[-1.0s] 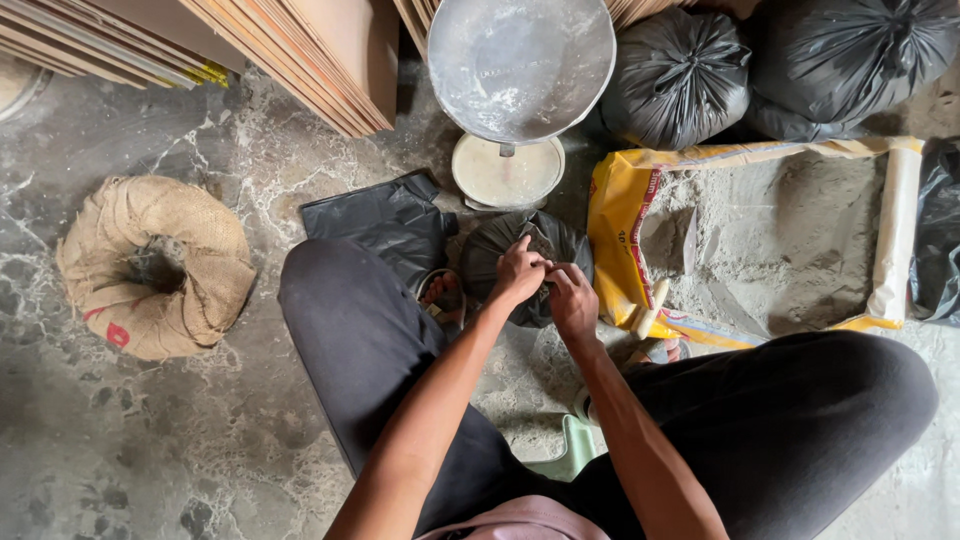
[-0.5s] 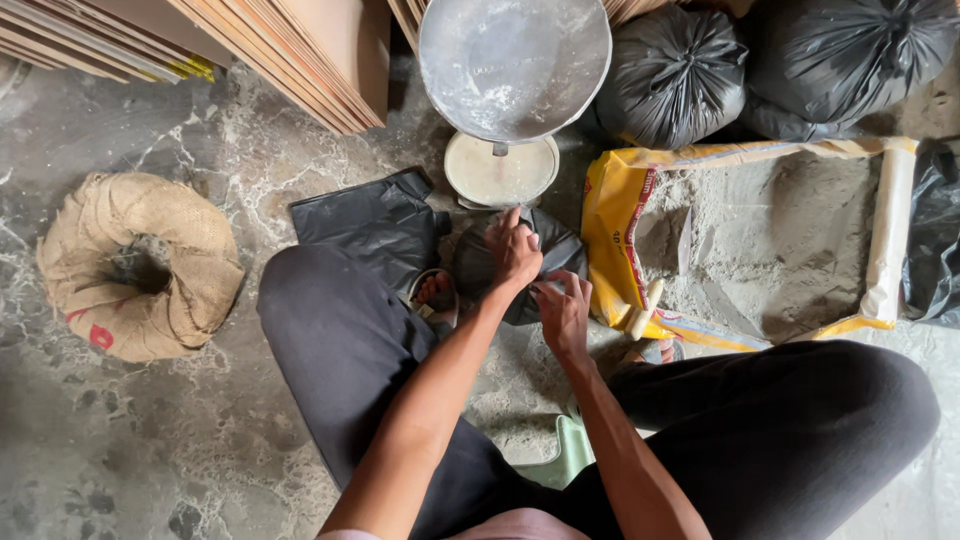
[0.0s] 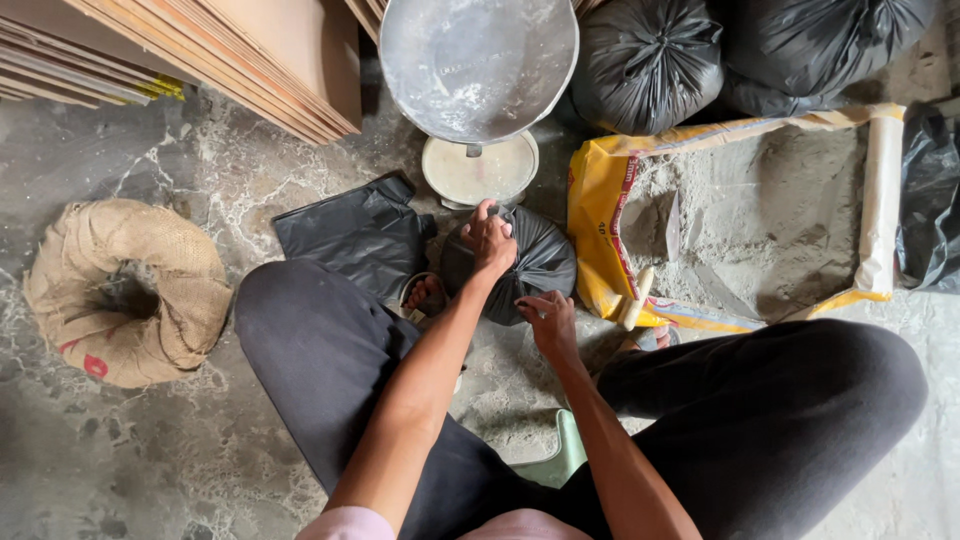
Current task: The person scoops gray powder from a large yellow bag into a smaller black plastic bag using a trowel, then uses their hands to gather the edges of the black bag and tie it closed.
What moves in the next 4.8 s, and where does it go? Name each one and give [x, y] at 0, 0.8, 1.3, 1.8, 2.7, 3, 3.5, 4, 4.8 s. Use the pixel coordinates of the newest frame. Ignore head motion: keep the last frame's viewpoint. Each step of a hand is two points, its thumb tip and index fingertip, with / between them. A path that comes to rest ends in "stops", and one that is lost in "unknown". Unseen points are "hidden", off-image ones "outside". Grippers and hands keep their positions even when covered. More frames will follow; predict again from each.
left hand: [507, 228]/[508, 228] [518, 228]/[520, 234] [512, 299]/[497, 274] [527, 279]/[518, 287] [507, 275]/[494, 257] [509, 274]/[502, 261] [525, 238]/[521, 241] [530, 233]/[525, 232] [520, 216]/[520, 216]
right hand: [520, 302]/[517, 298] [541, 289]/[541, 287] [551, 266]/[547, 267] [550, 268]/[547, 269] [537, 277]/[534, 276] [539, 274]/[535, 274] [539, 278]/[537, 277] [513, 293]/[512, 290] [516, 304]/[517, 298]

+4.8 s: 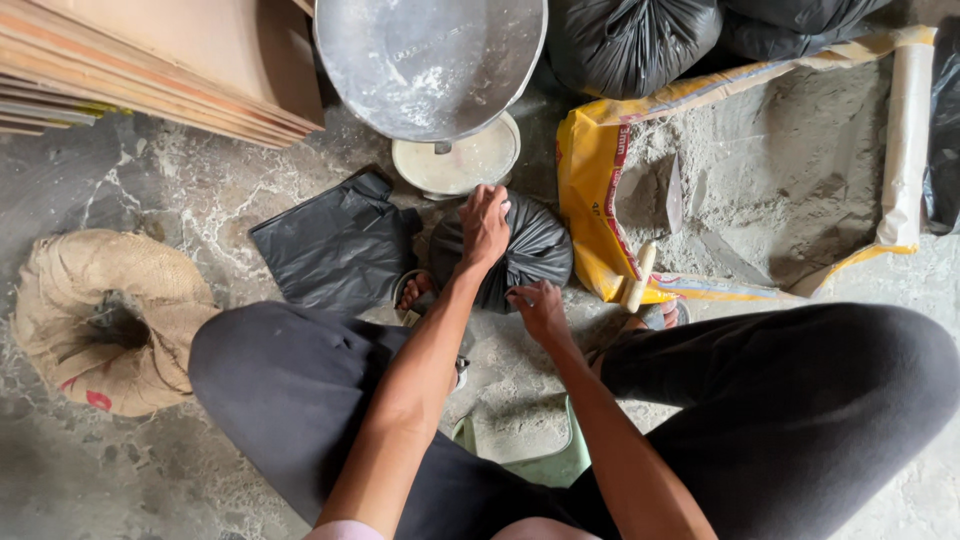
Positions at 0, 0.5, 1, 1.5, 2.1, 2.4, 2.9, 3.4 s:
left hand: [505, 206]/[505, 206] [489, 196]/[492, 192] [496, 204]/[496, 202] [496, 204]/[494, 198] [484, 201]/[483, 194] [498, 208]/[489, 210] [488, 232]/[481, 229] [484, 205]/[481, 208]
right hand: [511, 297]/[511, 291] [510, 305]/[510, 298] [515, 276]/[509, 268] [506, 288]/[506, 289] [501, 297]/[503, 295] [508, 279]/[508, 279] [514, 267]/[520, 251] [513, 288]/[510, 284]

